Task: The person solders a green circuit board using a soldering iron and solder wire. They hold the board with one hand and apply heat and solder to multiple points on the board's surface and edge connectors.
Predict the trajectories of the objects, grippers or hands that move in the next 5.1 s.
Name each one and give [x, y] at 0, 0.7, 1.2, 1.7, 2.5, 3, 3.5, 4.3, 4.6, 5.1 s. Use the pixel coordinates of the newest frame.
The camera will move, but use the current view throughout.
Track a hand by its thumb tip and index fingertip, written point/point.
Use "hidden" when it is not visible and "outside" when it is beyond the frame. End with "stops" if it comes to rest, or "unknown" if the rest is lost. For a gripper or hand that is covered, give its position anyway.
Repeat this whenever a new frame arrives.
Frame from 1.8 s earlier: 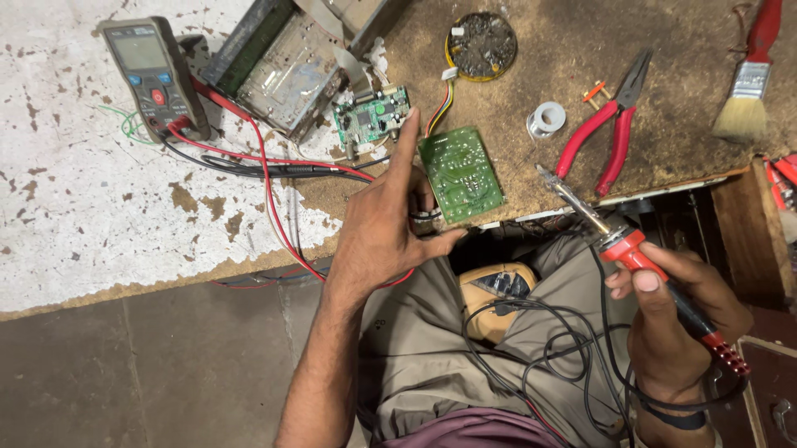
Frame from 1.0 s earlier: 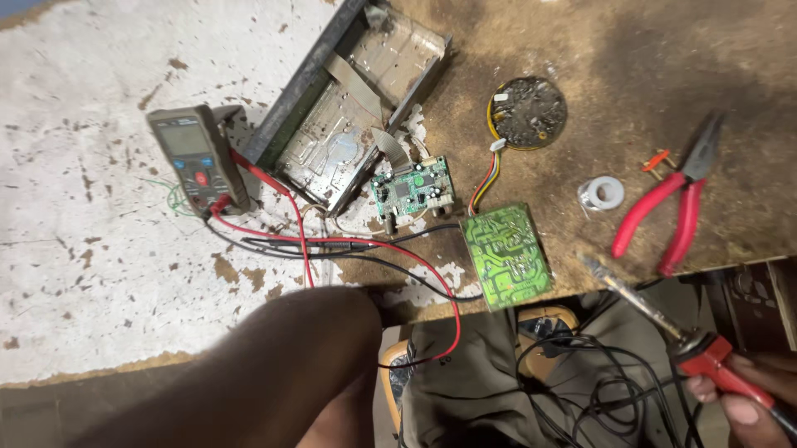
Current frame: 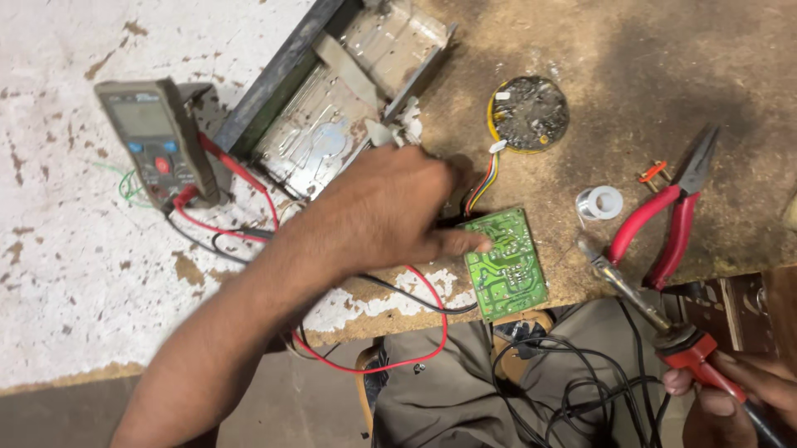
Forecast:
green circuit board with coloured wires: [504, 263] [503, 263] [513, 267] [519, 265] [520, 262] [503, 241] [507, 239] [579, 229] [582, 199] [593, 259]
red and black soldering iron: [691, 355] [674, 372] [621, 369] [626, 376] [614, 367] [675, 384] [726, 398] outside hidden hidden
left hand: [482, 248]/[451, 206] [465, 272]/[473, 220] [478, 266]/[497, 223] [484, 269]/[494, 230] [479, 263]/[491, 228] [483, 196]/[470, 179] [464, 248]/[539, 148] [529, 228]/[610, 132] [540, 211]/[593, 143] [539, 296]/[587, 272]
right hand: [724, 368]/[698, 347] [668, 408]/[677, 378] [626, 413]/[642, 380] [625, 409]/[648, 389] [632, 397]/[644, 385] outside/[746, 442] [741, 437]/[722, 394] outside unknown

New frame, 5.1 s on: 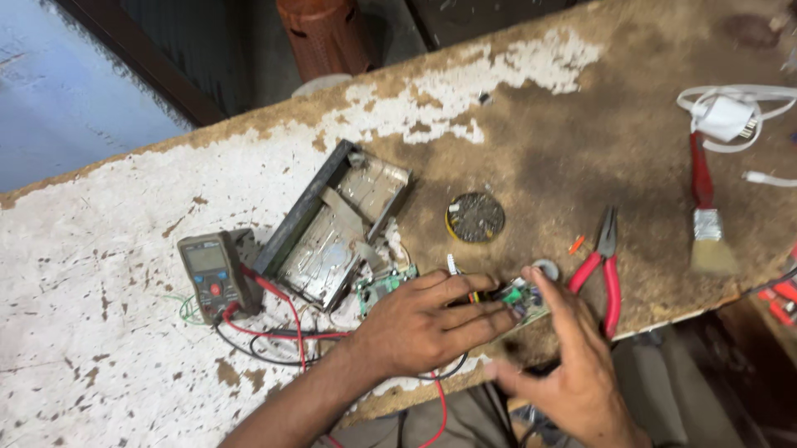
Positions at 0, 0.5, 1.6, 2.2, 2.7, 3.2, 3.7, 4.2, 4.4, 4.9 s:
green circuit board with coloured wires: [521, 302] [523, 321] [498, 333] [498, 335] [495, 331] [499, 331] [507, 311] stops
left hand: [480, 337]/[509, 312] [470, 317]/[481, 305] [462, 366]/[482, 319] [473, 372]/[485, 315] outside/[444, 439] outside outside outside outside outside
right hand: [508, 358]/[543, 276] [528, 350]/[536, 343] [518, 391]/[532, 319] [514, 385]/[531, 316] [513, 375]/[524, 312] [517, 376]/[529, 320] [517, 398]/[520, 358] outside outside outside

